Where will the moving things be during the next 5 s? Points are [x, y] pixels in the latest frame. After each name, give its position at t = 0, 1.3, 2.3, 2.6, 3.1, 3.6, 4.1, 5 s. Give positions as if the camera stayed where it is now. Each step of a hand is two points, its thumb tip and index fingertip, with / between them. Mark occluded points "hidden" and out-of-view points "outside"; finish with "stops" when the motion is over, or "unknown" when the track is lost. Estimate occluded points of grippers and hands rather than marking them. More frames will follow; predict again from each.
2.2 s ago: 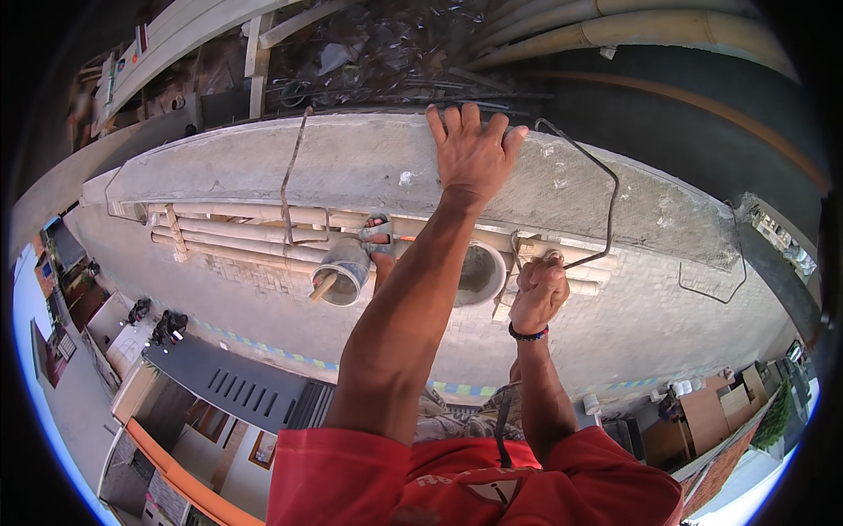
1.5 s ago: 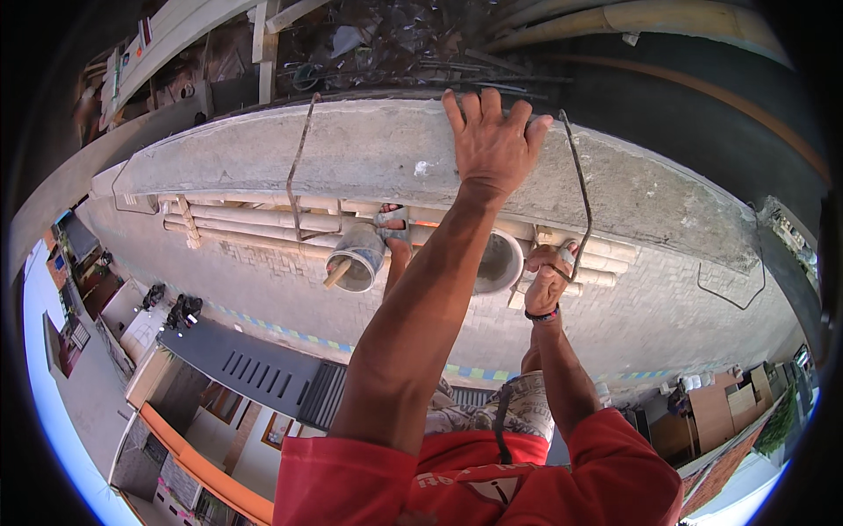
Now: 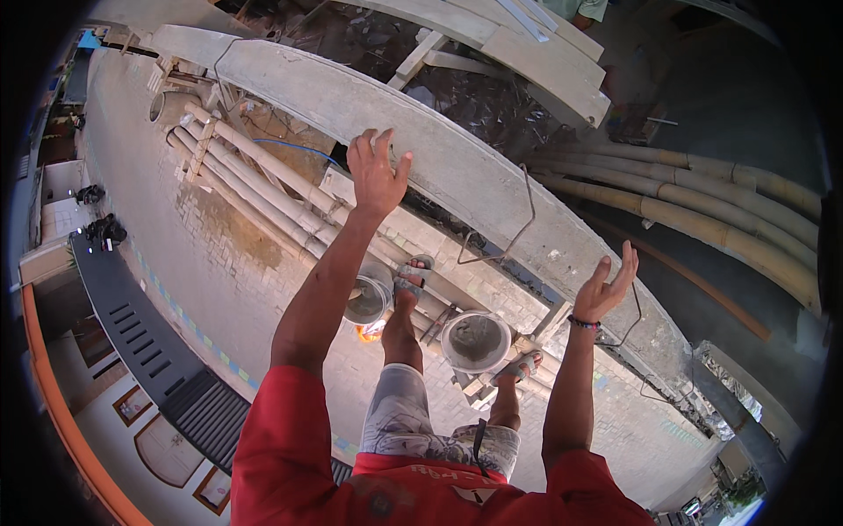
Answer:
left hand: [408, 155]/[392, 131] [412, 111]/[393, 89] [404, 115]/[385, 104] [405, 116]/[385, 107] [402, 122]/[382, 106] [412, 125]/[391, 107] [411, 128]/[392, 109] [403, 117]/[384, 99]
right hand: [614, 263]/[630, 248] [565, 247]/[586, 241] [550, 252]/[576, 243] [549, 253]/[573, 246] [547, 256]/[572, 248] [560, 255]/[583, 250] [562, 260]/[587, 260] [559, 253]/[585, 252]

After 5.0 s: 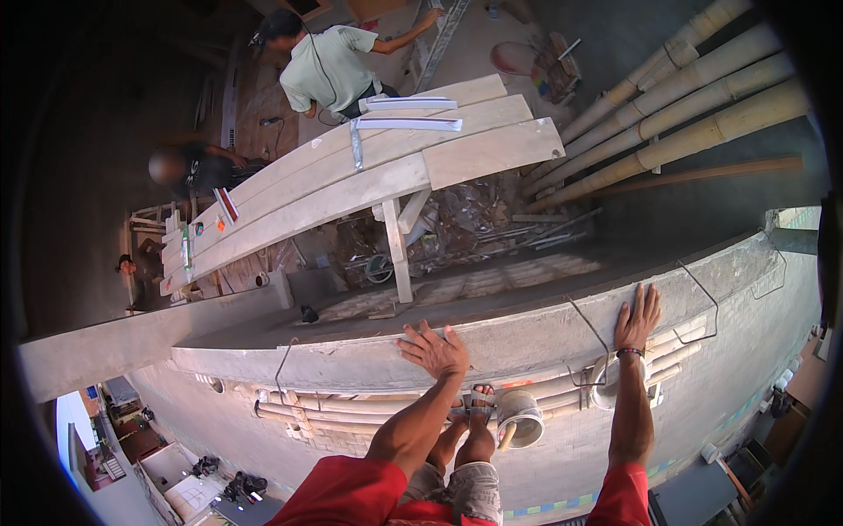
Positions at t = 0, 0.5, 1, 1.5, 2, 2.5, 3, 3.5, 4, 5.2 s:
bent steel rebar clamp: [595, 334] [595, 334] [595, 334] [595, 334] [595, 334] [609, 334] [611, 343] [603, 350] [612, 360] [506, 338]
right hand: [627, 305]/[643, 284] [626, 304]/[641, 284] [626, 303]/[641, 284] [626, 303]/[641, 284] [639, 315]/[652, 300] [568, 379]/[579, 367] [588, 377]/[576, 371] [581, 382]/[566, 379] [583, 386]/[566, 386] [527, 363]/[517, 369]

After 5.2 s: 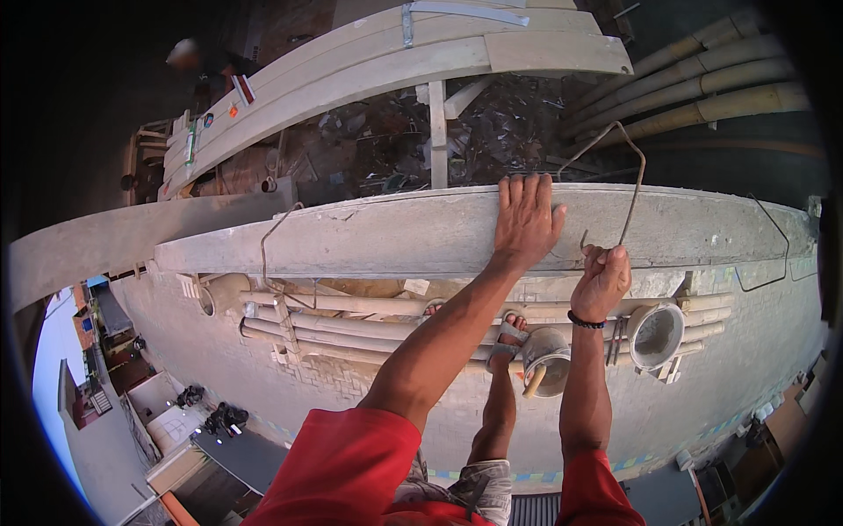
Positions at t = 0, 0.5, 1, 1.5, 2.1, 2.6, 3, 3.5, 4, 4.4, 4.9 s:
bent steel rebar clamp: [641, 164] [652, 166] [648, 169] [641, 217] [617, 235] [609, 245] [618, 267] [605, 300] [606, 294] stops
left hand: [561, 210]/[544, 176] [559, 209]/[542, 177] [558, 209]/[541, 176] [556, 208]/[541, 176] [552, 206]/[540, 174] [553, 202]/[541, 168] [560, 256]/[583, 210] [557, 256]/[590, 218] [558, 255]/[589, 213] [553, 206]/[559, 159] [528, 160]/[513, 141]
right hand: [621, 250]/[601, 263] [627, 251]/[606, 261] [621, 255]/[600, 265] [612, 299]/[592, 311] [587, 315]/[571, 321] [581, 309]/[567, 307] [575, 301]/[562, 290] [584, 298]/[569, 289] [589, 298]/[580, 270] [670, 258]/[688, 242] [667, 155]/[677, 145]

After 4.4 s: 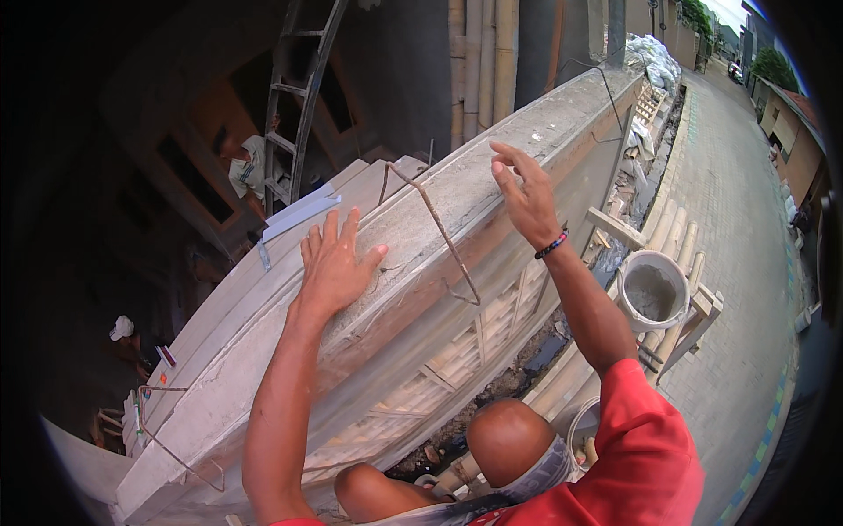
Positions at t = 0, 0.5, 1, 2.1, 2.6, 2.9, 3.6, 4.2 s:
left hand: [376, 253]/[352, 215] [338, 243]/[330, 248] [336, 242]/[326, 253] [298, 379]/[276, 354] [215, 505]/[200, 505] [266, 458]/[237, 472] [228, 422]/[257, 451] [229, 417]/[259, 447]
right hand: [495, 169]/[495, 147] [448, 152]/[459, 147] [446, 152]/[461, 145] [472, 136]/[481, 132] [473, 73]/[472, 61] [278, 179]/[269, 160] [205, 379]/[227, 359] [205, 383]/[230, 362]

